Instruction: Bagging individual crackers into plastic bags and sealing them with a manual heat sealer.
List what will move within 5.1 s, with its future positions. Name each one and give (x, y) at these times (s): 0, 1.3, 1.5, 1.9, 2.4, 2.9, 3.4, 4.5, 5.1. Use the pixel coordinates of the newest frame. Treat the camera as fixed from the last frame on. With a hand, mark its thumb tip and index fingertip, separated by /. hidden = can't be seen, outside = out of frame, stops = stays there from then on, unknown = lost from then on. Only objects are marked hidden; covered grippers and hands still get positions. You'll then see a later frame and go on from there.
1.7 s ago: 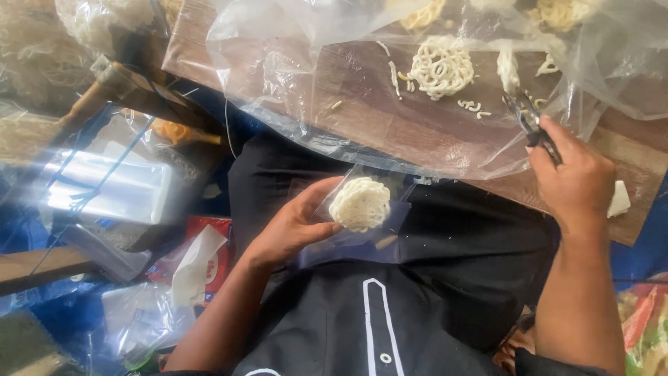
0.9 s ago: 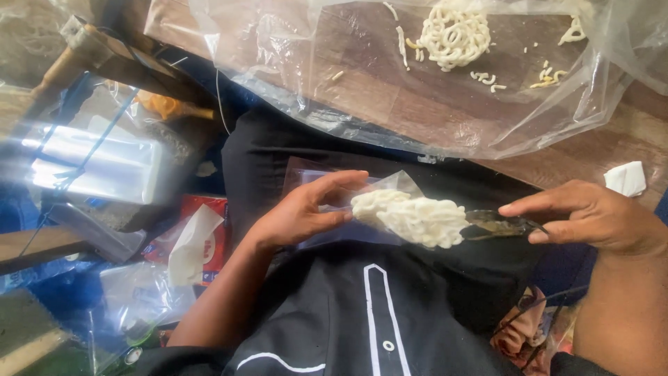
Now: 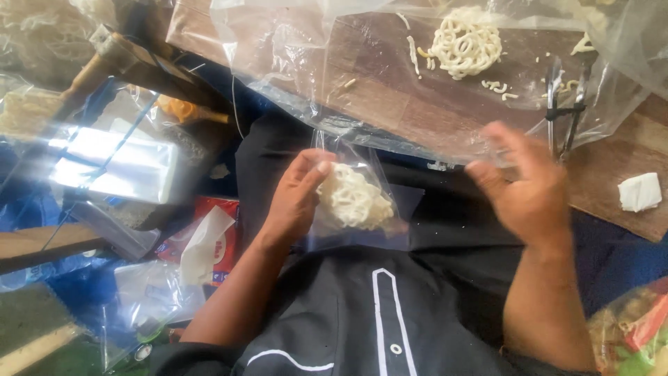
round white cracker: (347, 194) (139, 192) (128, 198) (125, 203) (131, 196) (124, 196) (116, 192) hidden hidden
round white cracker: (361, 203) (154, 183) (142, 190) (138, 196) (144, 190) (138, 189) (132, 186) hidden hidden
small clear plastic bag: (353, 188) (134, 189) (122, 196) (116, 196) (118, 187) (111, 186) (104, 183) hidden hidden
left hand: (325, 169)/(330, 162) (111, 234)/(97, 226) (98, 237)/(76, 227) (76, 236)/(69, 225) (63, 219)/(51, 224) (51, 220)/(44, 225) (43, 231)/(39, 230) (357, 204)/(352, 168) (355, 207)/(356, 201)
right hand: (469, 168)/(495, 129) (154, 152)/(148, 128) (147, 162)/(122, 153) (125, 152)/(119, 150) (113, 129)/(124, 118) (107, 129)/(123, 120) (113, 124)/(129, 112) (456, 174)/(444, 162) (414, 216)/(409, 207)

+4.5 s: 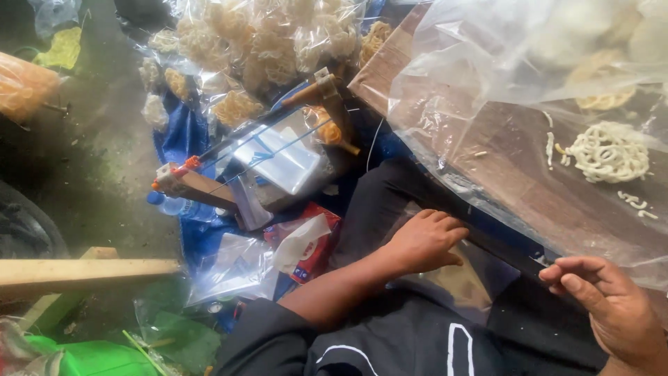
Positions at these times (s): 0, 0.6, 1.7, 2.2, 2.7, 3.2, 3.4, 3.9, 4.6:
metal tongs: hidden outside outside outside outside (639, 229) (637, 242) outside (623, 369)
round white cracker: (608, 153) (608, 153) (608, 153) (608, 153) (608, 153) (608, 153) (614, 176) (617, 256) (527, 290)
small clear plastic bag: hidden (481, 283) (474, 287) (469, 277) (472, 266) (454, 267) (460, 249) (491, 266) (491, 276)
left hand: (456, 263)/(464, 230) (456, 264)/(458, 258) (460, 285)/(470, 276) (469, 266)/(465, 265) (463, 248)/(459, 258) (444, 245)/(448, 255) (438, 231)/(445, 249) (473, 244)/(469, 237) (485, 283)/(487, 271)
right hand: (572, 281)/(560, 265) (510, 301)/(505, 292) (485, 299)/(483, 291) (664, 286)/outside outside (661, 260)/(658, 253) (662, 278)/(658, 269) outside outside/(660, 375)

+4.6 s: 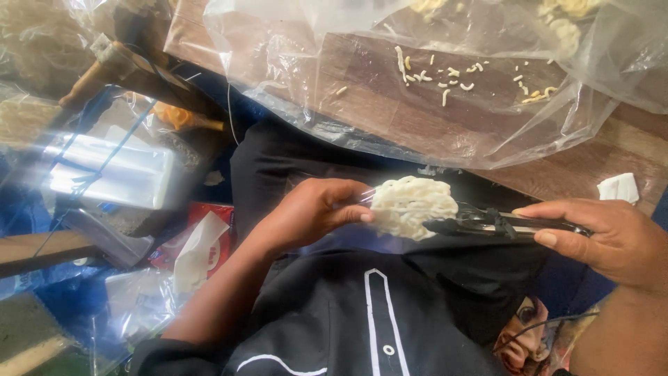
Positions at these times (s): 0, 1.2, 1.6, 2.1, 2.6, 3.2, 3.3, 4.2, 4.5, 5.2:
metal tongs: (501, 222) hidden hidden (583, 38) (524, 144) (555, 158) (547, 187) (448, 226) (566, 120) (525, 105)
round white cracker: (411, 207) (343, 216) (333, 206) (343, 221) (363, 223) (360, 209) (362, 212) (381, 238) (371, 210) (336, 210)
small clear plastic bag: (378, 209) (349, 214) (346, 207) (355, 219) (369, 215) (365, 200) (367, 202) (395, 237) (384, 206) (339, 197)
round white cracker: hidden hidden hidden (493, 85) (493, 85) (498, 108) (470, 148) (397, 240) (377, 203) (343, 203)
left hand: (373, 221)/(374, 203) (332, 192)/(338, 196) (326, 184)/(338, 167) (345, 247)/(350, 205) (357, 245)/(358, 209) (345, 233)/(355, 185) (348, 233)/(360, 190) (365, 255)/(381, 206) (350, 221)/(360, 175) (309, 175)/(321, 170)

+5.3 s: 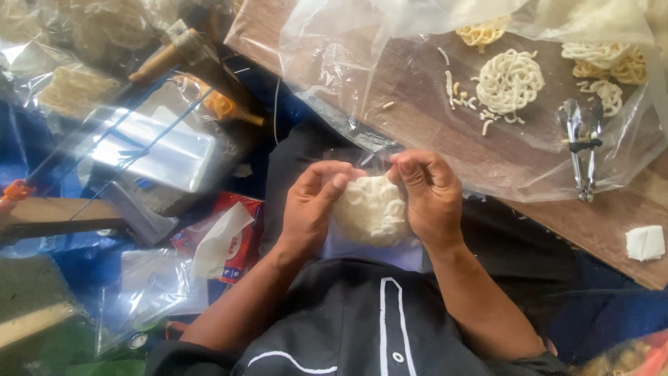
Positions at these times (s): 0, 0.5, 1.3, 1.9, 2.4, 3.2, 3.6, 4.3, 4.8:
round white cracker: (368, 212) (246, 182) (167, 187) (171, 175) (167, 175) (237, 198) hidden hidden hidden
small clear plastic bag: (369, 198) (244, 171) (153, 177) (159, 165) (155, 163) (235, 188) hidden hidden hidden
round white cracker: (373, 206) (258, 176) (182, 182) (184, 171) (181, 171) (250, 194) hidden hidden hidden
left hand: (341, 173)/(347, 164) (179, 175)/(196, 164) (117, 207)/(111, 201) (100, 189)/(94, 190) (94, 184)/(87, 187) (239, 230)/(219, 181) (147, 116)/(186, 65) (394, 218)/(395, 215) (396, 224)/(398, 222)
right hand: (399, 156)/(391, 156) (262, 109)/(262, 120) (165, 139)/(159, 137) (153, 106)/(178, 100) (144, 102)/(172, 98) (227, 128)/(239, 113) (410, 194)/(402, 179) (415, 225)/(410, 218) (557, 175)/(598, 163)

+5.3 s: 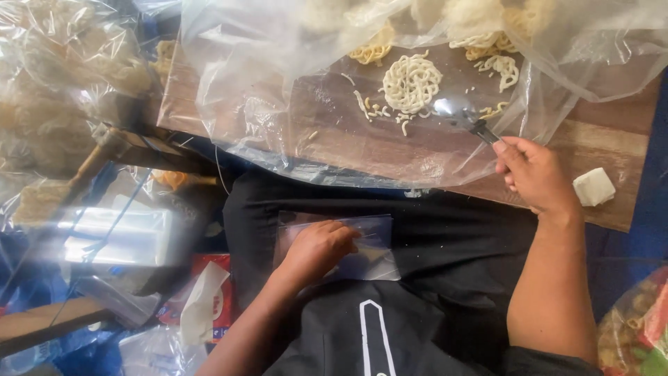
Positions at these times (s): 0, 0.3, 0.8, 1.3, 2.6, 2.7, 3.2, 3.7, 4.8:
metal tongs: (476, 125) (461, 117) (436, 124) (457, 128) (439, 229) (436, 230) (423, 212) (493, 112) (483, 105)
round white cracker: (411, 84) (411, 84) (391, 98) (409, 99) (365, 213) (361, 215) (342, 225) (330, 251) (304, 231)
small clear plastic bag: (350, 247) (354, 251) (354, 254) (335, 233) (334, 236) (335, 238) (346, 228) (339, 249) (320, 232)
left hand: (352, 248)/(354, 236) (352, 252)/(357, 241) (363, 249)/(359, 251) (334, 209)/(334, 209) (330, 216)/(338, 205) (333, 219)/(341, 207) (329, 217)/(341, 202) (321, 236)/(335, 216) (287, 224)/(305, 217)
right hand: (499, 148)/(493, 144) (474, 142)/(477, 137) (462, 138)/(456, 147) (492, 150)/(479, 154) (483, 244)/(466, 232) (479, 245)/(462, 235) (463, 241)/(451, 222) (518, 136)/(509, 136) (493, 129)/(493, 122)

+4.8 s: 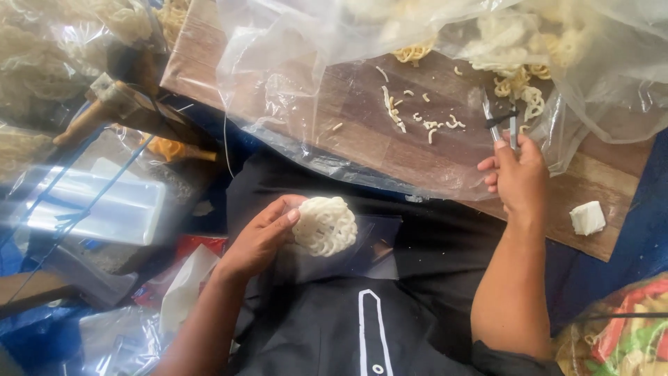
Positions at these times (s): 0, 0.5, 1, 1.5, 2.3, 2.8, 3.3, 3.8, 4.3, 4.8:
metal tongs: (501, 120) (499, 108) (489, 93) (496, 129) (434, 224) (417, 242) (421, 219) (480, 143) (480, 143) hidden
round white cracker: (324, 226) (320, 226) (320, 221) (328, 217) (357, 234) (346, 235) (333, 252) (328, 228) (246, 215) (146, 239)
small clear plastic bag: (327, 226) (323, 226) (324, 221) (331, 219) (356, 228) (352, 230) (341, 244) (331, 219) (237, 202) (133, 230)
round white cracker: (499, 50) (499, 50) (489, 44) (482, 94) (394, 203) (356, 224) (339, 248) (335, 225) (244, 211) (140, 236)
left hand: (294, 214)/(311, 208) (290, 216)/(307, 209) (309, 252)/(312, 208) (311, 246)/(319, 203) (339, 249)/(351, 207) (339, 241)/(344, 209) (332, 237)/(340, 220) (317, 196)/(312, 189) (195, 196)/(202, 188) (60, 260)/(71, 252)
right hand: (502, 144)/(501, 138) (503, 140)/(515, 113) (506, 97)/(487, 108) (504, 146)/(495, 150) (456, 245)/(446, 226) (451, 260)/(435, 237) (449, 233)/(436, 211) (362, 223)/(364, 189) (249, 170)/(253, 152) (136, 187)/(154, 184)

